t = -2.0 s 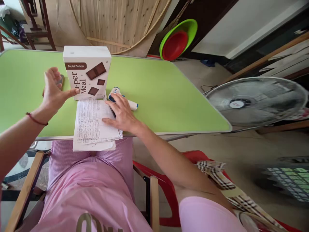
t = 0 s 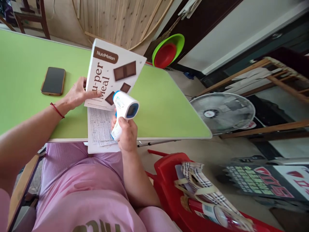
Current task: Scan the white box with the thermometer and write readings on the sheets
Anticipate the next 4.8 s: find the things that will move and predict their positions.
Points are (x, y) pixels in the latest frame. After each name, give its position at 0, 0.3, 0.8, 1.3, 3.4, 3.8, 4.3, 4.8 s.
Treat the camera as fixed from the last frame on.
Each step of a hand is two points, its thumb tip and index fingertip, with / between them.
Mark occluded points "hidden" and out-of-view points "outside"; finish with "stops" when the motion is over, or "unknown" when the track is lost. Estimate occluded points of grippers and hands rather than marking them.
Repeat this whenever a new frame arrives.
white Super Meal box: hidden (113, 80) (112, 80) (113, 80) (107, 72) stops
white and blue infrared thermometer: (123, 113) (120, 115) (119, 117) (119, 117) (137, 105) stops
black pen: hidden hidden hidden hidden (130, 119) (130, 101) (132, 111) (133, 110)
right hand: (118, 118)/(112, 120) (113, 121)/(110, 122) (114, 120)/(110, 118) (114, 120)/(110, 118) (126, 111)/(122, 105) (126, 109)/(124, 90) (115, 107)/(113, 109) (116, 110)/(117, 112)

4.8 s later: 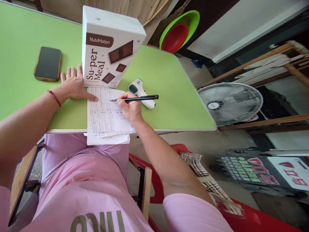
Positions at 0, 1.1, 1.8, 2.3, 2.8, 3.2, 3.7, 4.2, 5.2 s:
left hand: (97, 103)/(90, 69) (96, 102)/(88, 67) (98, 101)/(80, 66) (98, 100)/(81, 65) (98, 100)/(80, 65) (98, 101)/(81, 65) (98, 101)/(81, 65) (98, 101)/(83, 63) (98, 101)/(81, 66)

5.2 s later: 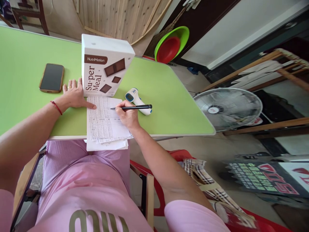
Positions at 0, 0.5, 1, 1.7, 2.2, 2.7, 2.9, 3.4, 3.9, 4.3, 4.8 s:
black pen: (132, 108) (134, 106) (136, 104) (137, 104) (139, 107) (124, 111) (123, 111) (121, 112) (126, 111) (128, 111) (123, 107)
left hand: (98, 110)/(83, 78) (97, 109)/(81, 78) (96, 109)/(80, 79) (96, 109)/(80, 79) (96, 108)/(81, 78) (96, 108)/(81, 79) (96, 108)/(83, 79) (96, 109)/(81, 79) (96, 102)/(81, 79) (94, 101)/(78, 78) (93, 97)/(86, 72)
right hand: (115, 109)/(117, 110) (116, 108)/(117, 110) (117, 106)/(118, 107) (117, 107)/(118, 107) (121, 100)/(120, 101) (119, 106)/(115, 99) (117, 108)/(113, 101) (116, 108)/(111, 104) (118, 108)/(113, 104) (115, 109)/(113, 104) (108, 107)/(110, 100)

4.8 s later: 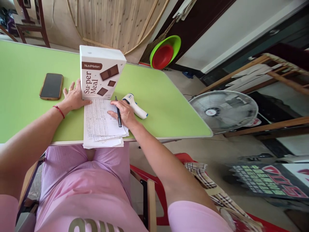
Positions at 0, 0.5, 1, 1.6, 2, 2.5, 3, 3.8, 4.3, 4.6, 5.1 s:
white Super Meal box: (100, 73) (100, 72) (100, 72) (106, 82) (101, 87) stops
white and blue infrared thermometer: (135, 106) (135, 106) (137, 106) (148, 114) (110, 123) stops
black pen: (118, 113) (122, 110) (112, 116) stops
right hand: (106, 112)/(109, 105) (116, 106)/(113, 100) (125, 104)/(117, 100) (136, 123)/(134, 119) (109, 128)/(109, 130) (108, 127)/(107, 123) (108, 127)/(106, 129) (107, 128)/(107, 133) stops

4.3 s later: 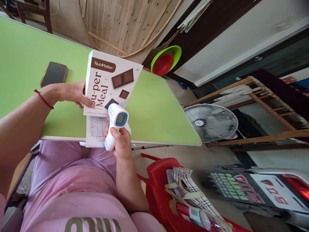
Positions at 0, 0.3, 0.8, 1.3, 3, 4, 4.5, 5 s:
white Super Meal box: (111, 83) (109, 86) (109, 85) (109, 85) (110, 84) (110, 82) (106, 74) (103, 67)
white and blue infrared thermometer: (115, 123) (114, 124) (114, 124) (114, 123) (114, 124) (115, 123) (138, 98) (131, 102)
left hand: (95, 109)/(99, 99) (94, 110)/(98, 100) (94, 110)/(98, 99) (94, 110)/(98, 99) (95, 111)/(102, 98) (99, 105)/(97, 98) unknown
right hand: (108, 127)/(106, 132) (108, 127)/(105, 132) (108, 127)/(105, 130) (107, 127)/(105, 131) (107, 127)/(105, 130) (110, 128)/(105, 128) (134, 101)/(138, 96) (133, 110)/(132, 101)

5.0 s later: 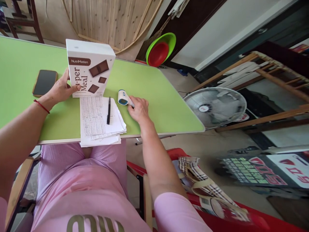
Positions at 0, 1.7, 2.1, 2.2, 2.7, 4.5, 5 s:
black pen: (109, 111) (109, 111) (109, 111) (109, 111) (112, 115) (125, 104) (124, 104)
left hand: (84, 88)/(79, 75) (89, 93)/(77, 79) (88, 96)/(76, 78) (89, 97)/(77, 78) (79, 101)/(69, 78) (83, 102)/(76, 81) (83, 102)/(76, 82)

